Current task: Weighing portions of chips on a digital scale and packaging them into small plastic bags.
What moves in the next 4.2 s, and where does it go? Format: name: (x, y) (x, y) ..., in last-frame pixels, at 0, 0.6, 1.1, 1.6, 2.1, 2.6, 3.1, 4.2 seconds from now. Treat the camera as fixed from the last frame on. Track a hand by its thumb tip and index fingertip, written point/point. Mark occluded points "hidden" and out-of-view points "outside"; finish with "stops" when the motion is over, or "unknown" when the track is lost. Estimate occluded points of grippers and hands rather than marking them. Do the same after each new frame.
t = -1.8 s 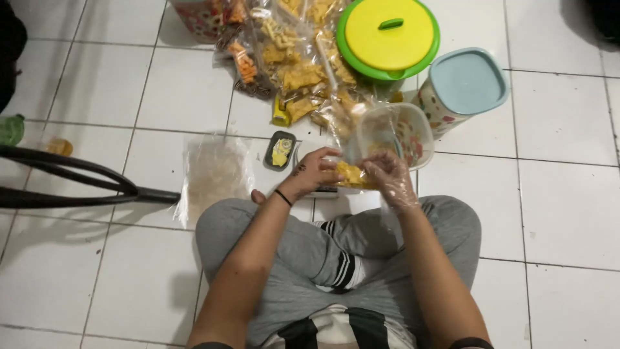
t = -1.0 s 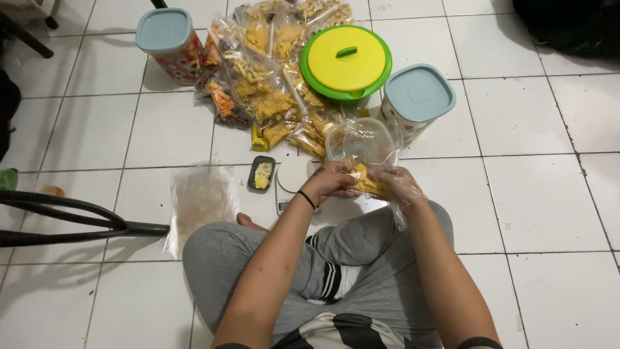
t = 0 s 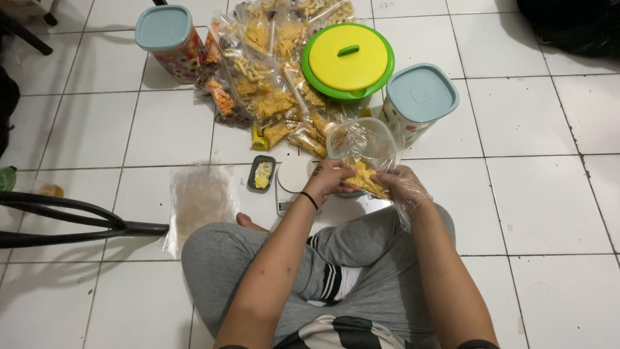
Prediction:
small clear plastic bag of yellow chips: (364, 176) (364, 176) (365, 178) (365, 178) (359, 174) (295, 181) (286, 176) (285, 173)
left hand: (353, 170)/(349, 170) (356, 172)/(350, 171) (354, 168)/(350, 168) (353, 169)/(352, 171) (347, 166)/(348, 166) (246, 167)/(250, 166) (261, 179)/(262, 182) (265, 183)/(266, 190)
right hand: (375, 176)/(375, 173) (377, 178)/(379, 176) (381, 173)/(380, 169) (380, 173)/(379, 167) (377, 173)/(376, 166) (313, 176)/(306, 177) (315, 192)/(317, 177) (325, 200)/(328, 193)

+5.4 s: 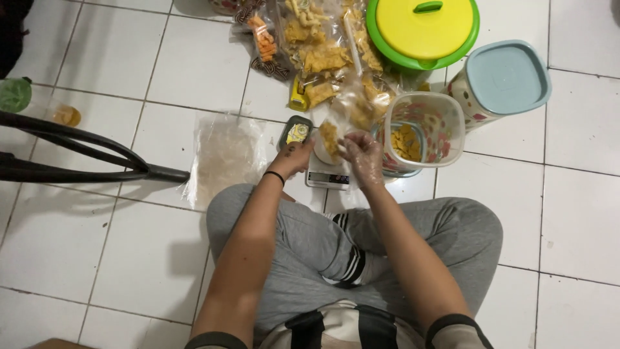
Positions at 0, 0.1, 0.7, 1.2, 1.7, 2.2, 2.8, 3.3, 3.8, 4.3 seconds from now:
small clear plastic bag of yellow chips: (330, 139) (327, 134) (310, 137) (325, 151) (312, 175) (258, 117) (259, 117) (260, 119) (262, 119) (278, 121)
left hand: (311, 139)/(308, 166) (306, 126)/(309, 150) (294, 117)/(300, 129) (315, 128)/(309, 141) (310, 148)/(311, 160) (244, 113)/(249, 124) (242, 111)/(248, 118) (241, 111)/(248, 118) (246, 108)/(253, 116) (265, 111)/(269, 122)
right hand: (348, 141)/(348, 136) (340, 139)/(341, 137) (364, 137)/(336, 133) (342, 154)/(341, 154) (340, 147)/(335, 150) (309, 144)/(308, 143) (304, 136)/(302, 138) (303, 126)/(301, 127) (302, 128)/(299, 125) (319, 113)/(320, 105)

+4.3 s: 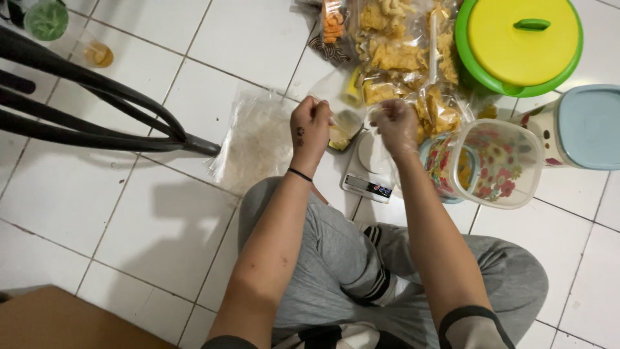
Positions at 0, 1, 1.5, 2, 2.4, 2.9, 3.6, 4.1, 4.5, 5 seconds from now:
small clear plastic bag of yellow chips: (338, 118) (389, 155) (380, 160) (386, 158) (377, 164) (370, 153) (415, 193) (404, 196) stops
left hand: (327, 105)/(329, 117) (369, 117)/(359, 124) (390, 123)/(377, 134) (381, 123)/(375, 137) (347, 115)/(355, 132) (325, 118)/(345, 141) (407, 182)/(407, 180) (394, 181)/(397, 179) (391, 174)/(397, 178) (391, 176)/(396, 175)
right hand: (379, 114)/(382, 105) (433, 142)/(431, 138) (397, 156)/(403, 158) (381, 168)/(385, 168) (423, 190)/(414, 179) (412, 204)/(467, 161) (474, 173)/(473, 188) (438, 193)/(435, 196) (438, 193)/(434, 195) (435, 193)/(432, 190)

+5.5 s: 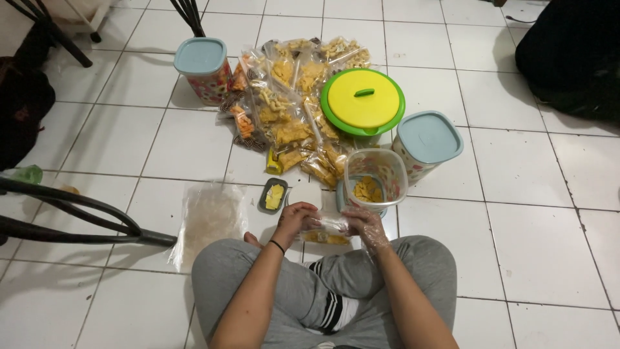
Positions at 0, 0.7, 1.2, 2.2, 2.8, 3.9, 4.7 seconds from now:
small clear plastic bag of yellow chips: (327, 229) (329, 234) (329, 231) (326, 235) (323, 223) (329, 211) (323, 211)
left hand: (309, 212)/(316, 210) (303, 201)/(315, 219) (312, 219)/(313, 206) (316, 220)/(320, 215) (319, 207)/(322, 204) (309, 194)/(314, 195) (307, 193)/(308, 195)
right hand: (347, 221)/(344, 213) (354, 211)/(349, 218) (352, 217)/(350, 212) (341, 228)/(340, 227) (341, 224)/(337, 219) (345, 211)/(349, 187) (345, 202)/(347, 200)

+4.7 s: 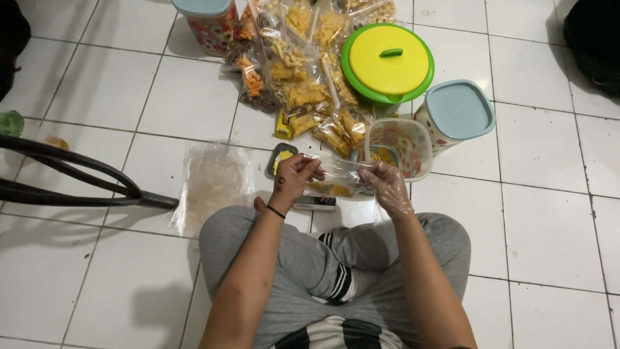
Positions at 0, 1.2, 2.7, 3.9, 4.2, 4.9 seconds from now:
small clear plastic bag of yellow chips: (335, 181) (343, 197) (338, 194) (339, 205) (340, 194) (339, 193)
left hand: (319, 162)/(319, 164) (328, 185)/(330, 184) (324, 182)/(329, 179) (332, 195)/(335, 194) (329, 180)/(331, 176) (318, 178)/(330, 175)
right hand: (359, 173)/(360, 171) (362, 187)/(362, 185) (364, 187)/(362, 180) (353, 195)/(353, 192) (362, 185)/(362, 181) (367, 187)/(362, 179)

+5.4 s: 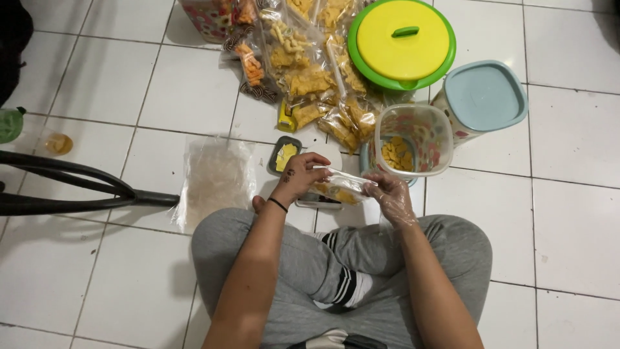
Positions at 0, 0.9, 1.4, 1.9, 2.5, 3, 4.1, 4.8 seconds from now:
small clear plastic bag of yellow chips: (339, 189) (336, 190) (338, 192) (339, 202) (336, 200) (330, 200) (316, 187) (314, 187)
left hand: (328, 174)/(329, 163) (318, 172)/(327, 169) (329, 181)/(330, 175) (330, 190)/(334, 186) (329, 185)/(330, 182) (318, 182)/(317, 181) (221, 148)/(228, 145) (273, 136)/(270, 127)
right hand: (364, 185)/(364, 175) (372, 187)/(367, 178) (364, 186)/(364, 176) (353, 193)/(353, 190) (357, 189)/(355, 187) (351, 188)/(351, 187) (337, 179)/(336, 181) (333, 180)/(332, 181)

